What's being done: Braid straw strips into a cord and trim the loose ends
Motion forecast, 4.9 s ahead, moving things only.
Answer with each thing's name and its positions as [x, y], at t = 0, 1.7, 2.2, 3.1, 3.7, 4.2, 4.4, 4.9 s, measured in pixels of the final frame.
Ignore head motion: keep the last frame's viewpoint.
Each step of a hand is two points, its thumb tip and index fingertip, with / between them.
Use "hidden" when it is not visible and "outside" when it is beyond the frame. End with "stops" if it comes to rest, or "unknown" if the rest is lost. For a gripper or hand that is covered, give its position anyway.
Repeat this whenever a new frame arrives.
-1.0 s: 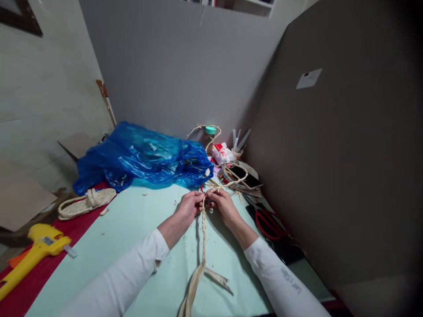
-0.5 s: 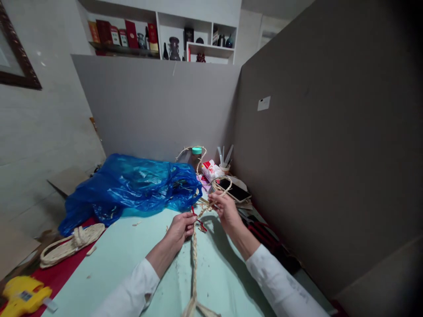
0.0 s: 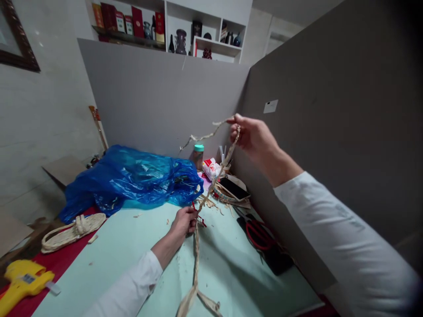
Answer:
braided straw cord: [198, 220] [194, 221] [199, 233] [197, 233] [195, 229] [195, 225] [196, 226] [198, 231]
right hand: [232, 117]/[229, 122] [212, 86]/[215, 79] [198, 210]/[196, 213] [207, 213]/[205, 215] [201, 211]/[199, 218] [207, 205]/[206, 208] [209, 205]/[208, 209] [195, 207]/[192, 206]

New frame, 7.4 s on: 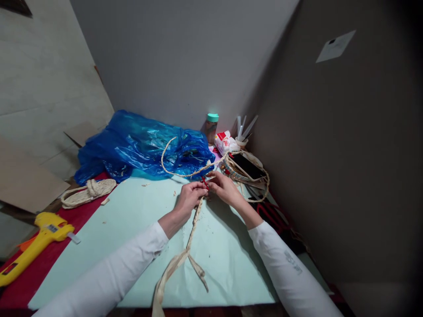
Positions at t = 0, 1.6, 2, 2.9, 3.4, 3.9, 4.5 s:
right hand: [209, 185]/[205, 179] [211, 188]/[206, 187] [200, 186]/[203, 178] [208, 184]/[208, 186] [212, 178]/[215, 177] [219, 173]/[221, 172] [208, 184]/[208, 188]

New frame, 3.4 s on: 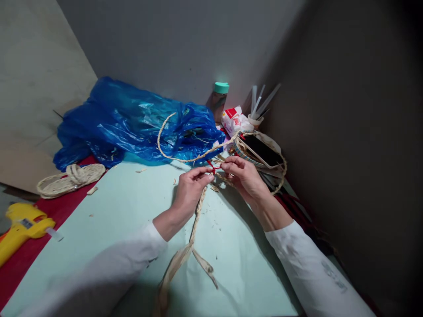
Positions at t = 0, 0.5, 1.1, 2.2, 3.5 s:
braided straw cord: [203, 192] [202, 188] [197, 190] [195, 200] [203, 197]
left hand: [215, 176]/[213, 171] [214, 174]/[214, 172] [210, 175]/[209, 177] [212, 176]/[212, 180] [208, 172]/[211, 178]
right hand: [221, 165]/[224, 163] [230, 159]/[232, 157] [216, 172]/[215, 176] [214, 171]/[213, 177] [213, 173]/[214, 183]

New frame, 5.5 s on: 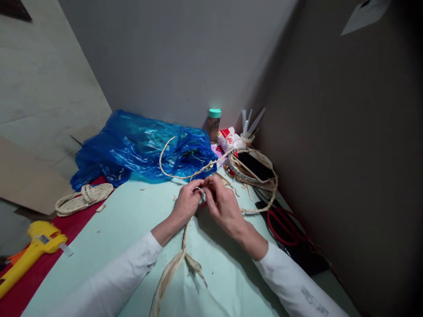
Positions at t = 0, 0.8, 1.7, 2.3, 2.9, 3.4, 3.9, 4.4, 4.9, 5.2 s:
braided straw cord: [187, 225] [190, 215] [196, 212] [195, 213] [206, 203] [188, 222] [200, 186] [201, 198] [190, 197] [189, 195]
red twist tie: [203, 187] [208, 192] [212, 188] [207, 182] [206, 224] [222, 234] [224, 237] [224, 237] [224, 237] [215, 251]
right hand: [207, 189]/[205, 189] [211, 201]/[209, 199] [217, 181]/[215, 184] [210, 179]/[208, 181] [204, 224]/[207, 239] [223, 224]/[215, 219] [205, 181]/[205, 187] [208, 182]/[207, 187] [203, 215]/[200, 211] [224, 256]/[209, 261]

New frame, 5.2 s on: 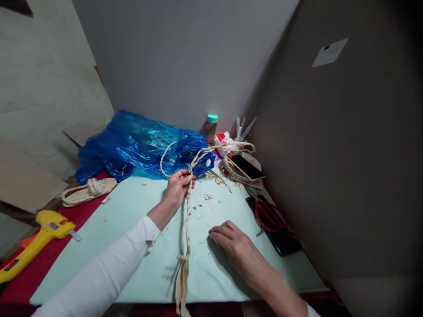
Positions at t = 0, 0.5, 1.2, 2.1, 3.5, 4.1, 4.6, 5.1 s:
braided straw cord: [190, 189] [194, 191] [193, 191] [194, 181] [195, 177] [197, 180] [198, 196] [204, 184]
red twist tie: [211, 237] [230, 216] [198, 184] [197, 183] [197, 181] [200, 180] [204, 184] [206, 181]
left hand: [195, 177]/[192, 174] [198, 179]/[195, 176] [203, 184]/[198, 181] [197, 180]/[196, 184] [196, 178]/[196, 178] [200, 179]/[199, 181] [206, 185]/[204, 190] [203, 184]/[204, 186]
right hand: [219, 239]/[206, 244] [229, 211]/[222, 210] [199, 188]/[198, 193] [199, 181]/[197, 187] [199, 180]/[195, 180] [200, 183]/[198, 189] [208, 184]/[210, 194] [207, 181]/[213, 191]

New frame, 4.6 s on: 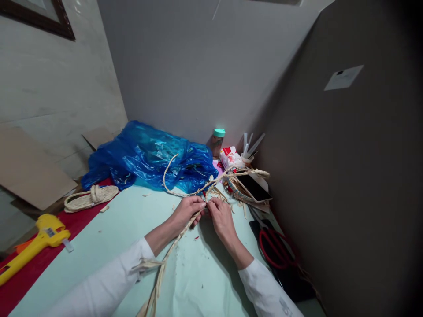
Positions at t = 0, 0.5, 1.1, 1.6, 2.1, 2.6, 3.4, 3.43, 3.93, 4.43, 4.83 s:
braided straw cord: [196, 214] [204, 201] [200, 206] [202, 214] [203, 207] [196, 212] [204, 212] [204, 213] [203, 216] [201, 219] [200, 222]
left hand: [207, 203]/[204, 208] [203, 202]/[204, 205] [200, 206]/[204, 208] [201, 210]/[200, 212] [204, 207]/[204, 209] [204, 202]/[203, 203] [210, 204]/[207, 202] [210, 204]/[207, 202] [207, 206]/[203, 209] [203, 207]/[203, 212] [204, 215]/[207, 217]
right hand: [209, 202]/[210, 213] [208, 199]/[213, 211] [203, 203]/[207, 210] [207, 204]/[206, 211] [209, 204]/[206, 206] [208, 199]/[205, 199] [210, 199]/[207, 199] [210, 199]/[206, 200] [207, 202]/[206, 208] [205, 206]/[204, 213] [206, 204]/[210, 213]

